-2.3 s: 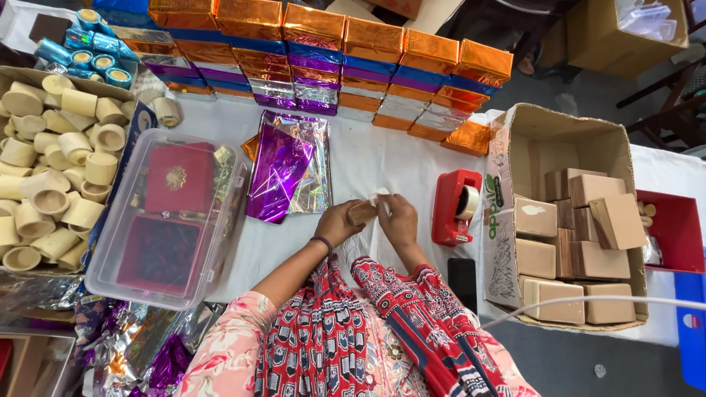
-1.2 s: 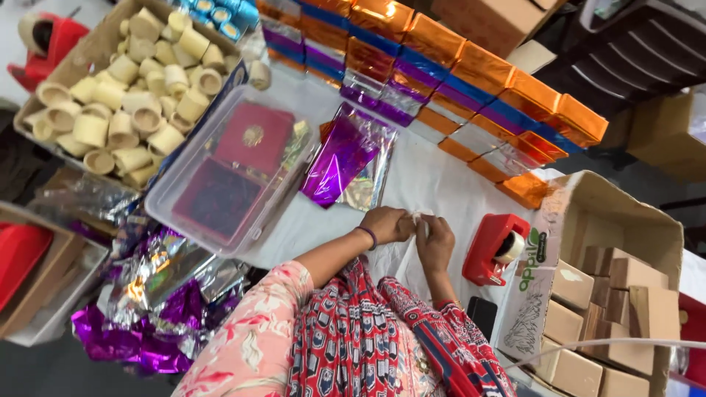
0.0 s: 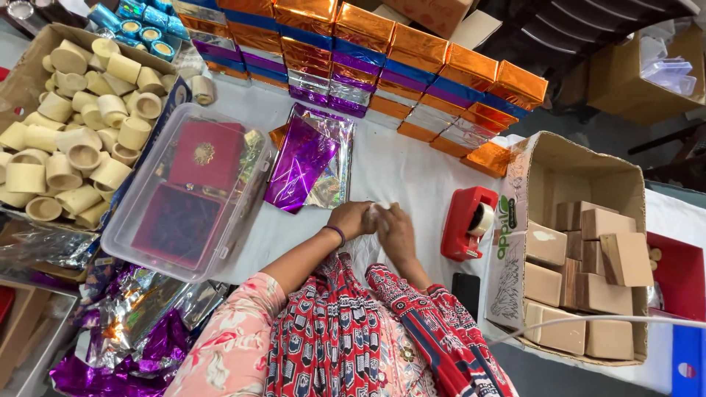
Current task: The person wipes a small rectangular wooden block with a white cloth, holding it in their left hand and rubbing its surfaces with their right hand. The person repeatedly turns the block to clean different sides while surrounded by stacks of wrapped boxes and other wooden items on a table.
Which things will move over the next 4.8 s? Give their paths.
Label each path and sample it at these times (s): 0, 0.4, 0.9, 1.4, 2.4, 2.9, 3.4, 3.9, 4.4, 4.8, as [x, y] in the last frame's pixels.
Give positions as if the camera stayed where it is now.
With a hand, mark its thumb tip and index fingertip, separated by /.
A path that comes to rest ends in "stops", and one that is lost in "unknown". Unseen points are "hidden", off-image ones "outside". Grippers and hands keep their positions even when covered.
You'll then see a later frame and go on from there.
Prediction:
small rectangular wooden block: [374, 216] [373, 215] [377, 214] [378, 212] [381, 214] [387, 209] [380, 211] [373, 213] stops
small white cloth: [381, 206] [385, 205] [393, 208] [377, 204] [402, 204] [411, 208] [370, 210] [388, 206] [392, 201] [397, 202]
right hand: [378, 218]/[378, 205] [387, 214]/[386, 200] [389, 205]/[394, 202] [374, 215]/[374, 211] [399, 207]/[401, 204] [413, 206]/[412, 202] [372, 221]/[370, 218] [385, 206]/[391, 202] [388, 203]/[390, 197] [393, 203]/[394, 196]

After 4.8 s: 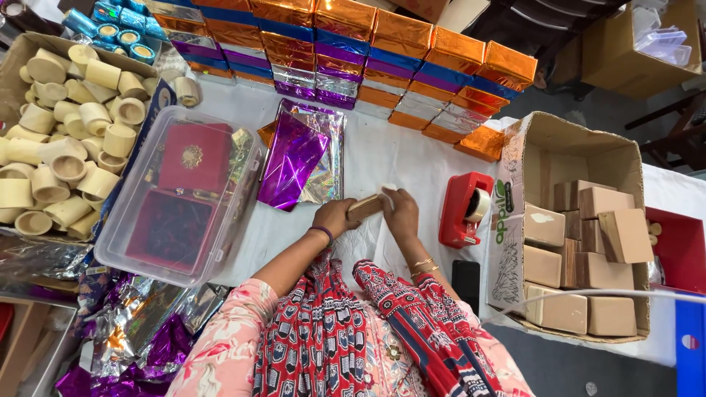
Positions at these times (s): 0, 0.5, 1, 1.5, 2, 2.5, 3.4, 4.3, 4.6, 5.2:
small rectangular wooden block: [365, 207] [366, 208] [371, 207] [373, 207] [374, 205] [373, 204] [370, 206] [378, 201] [374, 209] [373, 206]
small white cloth: [387, 195] [392, 198] [375, 204] [359, 208] [360, 204] [363, 200] [362, 201] [388, 193] [394, 194] [374, 197]
left hand: [359, 225]/[358, 206] [361, 225]/[359, 206] [361, 226]/[359, 206] [360, 225]/[358, 205] [359, 224]/[354, 207] [359, 225]/[349, 210] [357, 227]/[347, 213] [382, 212]/[374, 189] [376, 223]/[375, 200] [373, 222]/[370, 204]
right hand: [383, 197]/[383, 189] [388, 203]/[388, 197] [370, 214]/[371, 213] [358, 220]/[354, 210] [359, 217]/[355, 207] [363, 211]/[360, 202] [361, 213]/[357, 204] [388, 202]/[386, 192] [388, 203]/[386, 196] [374, 206]/[372, 200]

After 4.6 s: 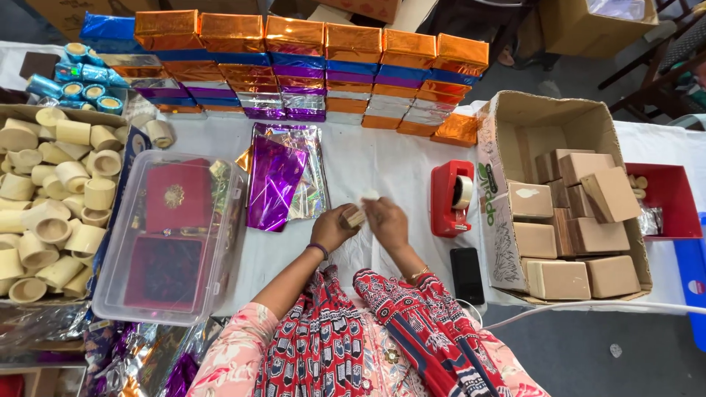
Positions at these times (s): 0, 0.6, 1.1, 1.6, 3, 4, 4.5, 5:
small white cloth: [370, 198] [351, 205] [365, 201] [375, 195] [358, 205] [347, 210] [358, 206] [377, 197]
left hand: [359, 229]/[355, 207] [357, 229]/[352, 211] [359, 229]/[353, 207] [357, 230]/[353, 208] [354, 231]/[347, 210] [349, 231]/[341, 215] [351, 236]/[343, 213] [346, 231]/[343, 208]
right hand: [365, 208]/[363, 201] [352, 213]/[349, 207] [364, 209]/[361, 204] [370, 204]/[369, 198] [357, 216]/[353, 204] [346, 222]/[342, 208] [360, 214]/[353, 205] [374, 208]/[370, 197]

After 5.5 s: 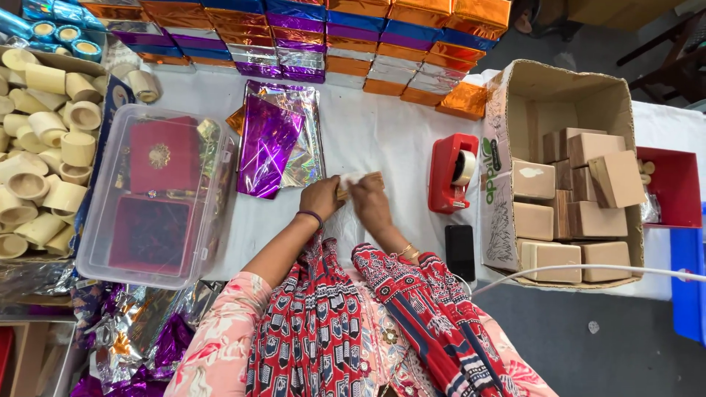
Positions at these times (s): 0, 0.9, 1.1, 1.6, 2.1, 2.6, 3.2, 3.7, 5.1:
small white cloth: [351, 180] [348, 179] [376, 167] [360, 175] [348, 179] [344, 187] [372, 177] [381, 172] [386, 171]
right hand: [352, 189]/[348, 183] [352, 190]/[348, 184] [375, 176]/[371, 169] [362, 184]/[357, 174] [350, 189]/[347, 181] [346, 201]/[340, 192] [372, 186]/[371, 180] [376, 182]/[377, 175] [381, 178]/[382, 173]

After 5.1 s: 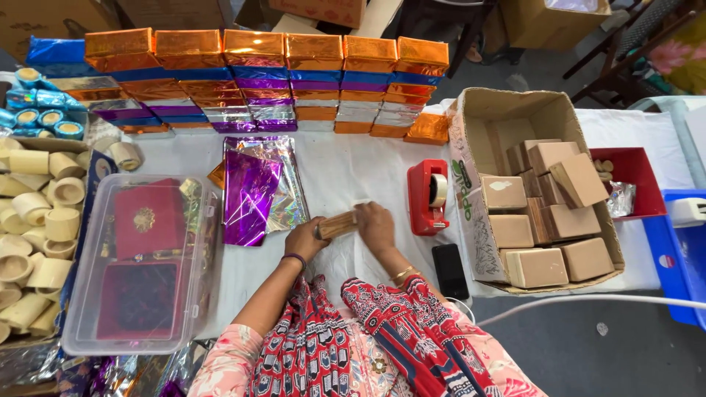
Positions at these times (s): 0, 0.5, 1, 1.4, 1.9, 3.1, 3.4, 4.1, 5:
small white cloth: [361, 205] [347, 214] [333, 223] [342, 220] [325, 223] [338, 225] [351, 220] [330, 232] [341, 237]
right hand: [357, 213]/[357, 207] [343, 222]/[342, 212] [337, 233]/[332, 223] [341, 228]/[340, 215] [333, 229]/[334, 224] [329, 249]/[334, 222] [344, 244]/[348, 217] [328, 255]/[328, 229] [335, 260]/[336, 235]

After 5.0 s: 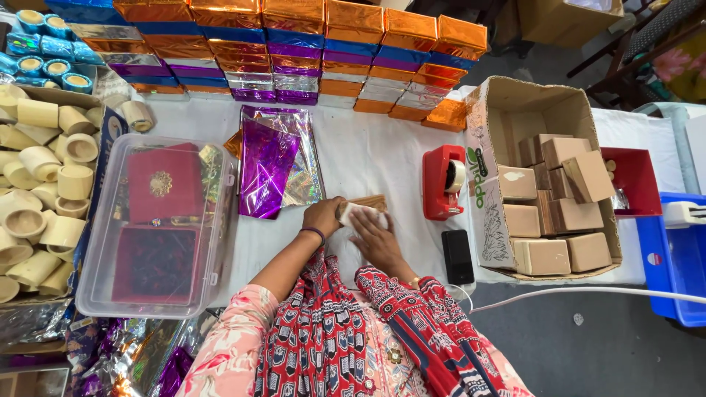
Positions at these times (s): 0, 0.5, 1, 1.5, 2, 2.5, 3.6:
small rectangular wooden block: [364, 206] [358, 208] [359, 210] [364, 218] [369, 205] [373, 205] [379, 206]
small white cloth: [360, 215] [376, 206] [381, 196] [386, 214] [396, 191] [400, 189] [403, 179]
left hand: [348, 221]/[345, 202] [347, 223]/[345, 203] [346, 225]/[347, 202] [357, 232]/[348, 209] [364, 211]/[346, 190] [372, 226]/[352, 192] [382, 234]/[356, 184]
right hand: [352, 237]/[355, 213] [369, 228]/[370, 206] [376, 214]/[383, 194] [370, 230]/[378, 206] [374, 226]/[390, 182] [379, 224]/[395, 174] [405, 218]/[395, 194]

